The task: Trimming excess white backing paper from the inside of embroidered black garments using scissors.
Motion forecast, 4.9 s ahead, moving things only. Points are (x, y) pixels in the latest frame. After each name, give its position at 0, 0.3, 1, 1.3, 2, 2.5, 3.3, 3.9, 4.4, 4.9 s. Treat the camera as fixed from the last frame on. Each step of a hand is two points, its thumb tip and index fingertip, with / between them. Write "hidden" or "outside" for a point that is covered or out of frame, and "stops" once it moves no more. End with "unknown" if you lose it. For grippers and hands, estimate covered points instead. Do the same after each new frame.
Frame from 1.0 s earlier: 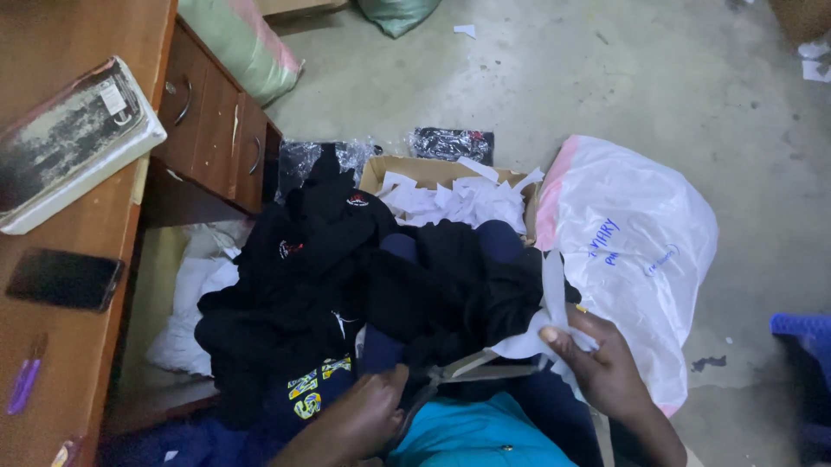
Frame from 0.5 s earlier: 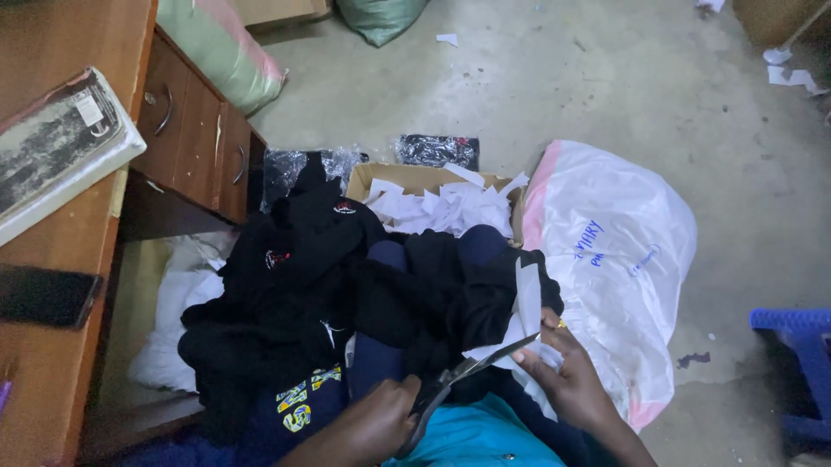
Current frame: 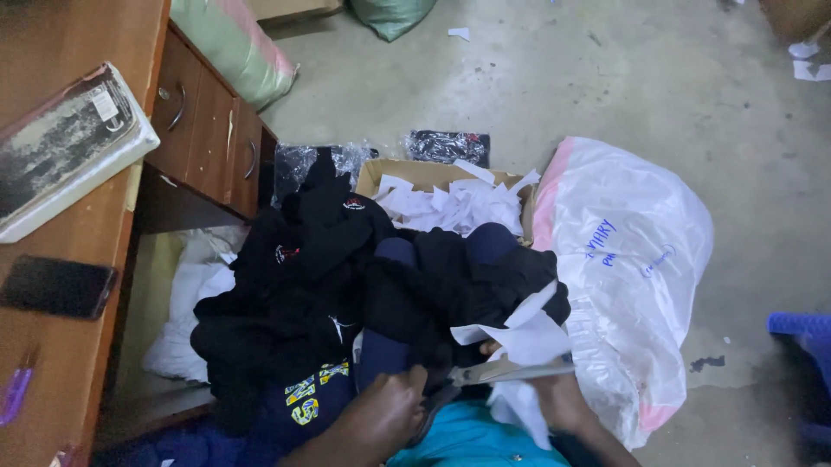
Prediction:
large scissors: (457, 376) (450, 367) (357, 333) (439, 323) (438, 399) (429, 407) (420, 407) (385, 357) outside (1, 383)
white backing paper piece: (527, 348) (540, 353) (463, 369) (503, 366) (541, 357) (540, 361) (481, 381) (466, 386) (466, 353) (475, 353)
black embroidered garment: (465, 292) (464, 292) (469, 245) (457, 269) (450, 273) (454, 274) (446, 284) (451, 269) stops
left hand: (417, 407)/(417, 390) (403, 369)/(406, 347) (401, 395)/(406, 376) (469, 385)/(470, 355) (423, 452)/(427, 443) (391, 452)/(395, 441) (384, 461)/(387, 450) (377, 406)/(357, 391) (5, 432)/outside (226, 325)/(219, 303)
right hand: (511, 368)/(491, 351) (541, 324)/(519, 326) (489, 367)/(494, 362) (504, 379)/(477, 355) (531, 358)/(528, 356) (523, 360)/(521, 359) (462, 402)/(458, 375) (462, 379)/(450, 358) (461, 350)/(462, 350) (479, 364)/(466, 361)

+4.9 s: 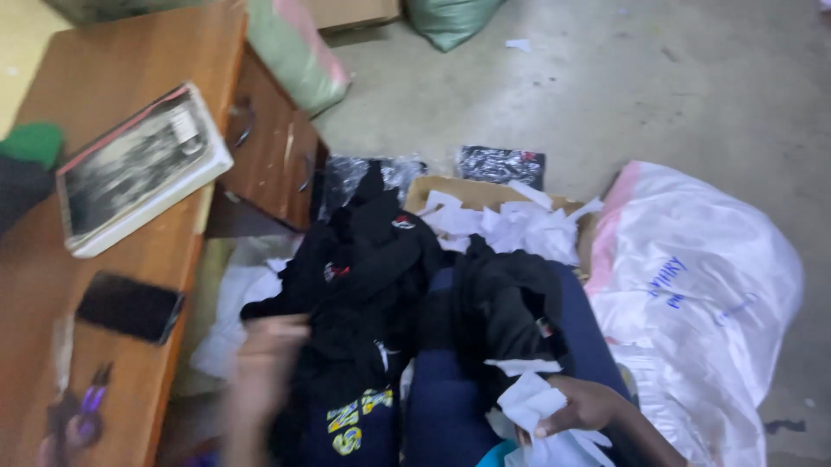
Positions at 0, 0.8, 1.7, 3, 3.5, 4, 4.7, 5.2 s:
white backing paper piece: (539, 422) (519, 230) hidden hidden hidden hidden hidden hidden
black embroidered garment: (509, 306) (508, 300) (548, 371) (523, 282) (442, 413) (393, 424) (528, 348) (521, 355)
left hand: (274, 361)/(268, 338) (491, 324)/(485, 292) (429, 333)/(419, 316) (272, 396)/(251, 377) (214, 445)/(211, 410) (192, 248)/(214, 217) (507, 414)/(514, 391) (436, 415)/(434, 394)
right hand: (545, 436)/(528, 428) (522, 225)/(526, 220) (746, 399)/(759, 365) (656, 266)/(646, 258) outside outside outside/(597, 454) outside/(568, 451)

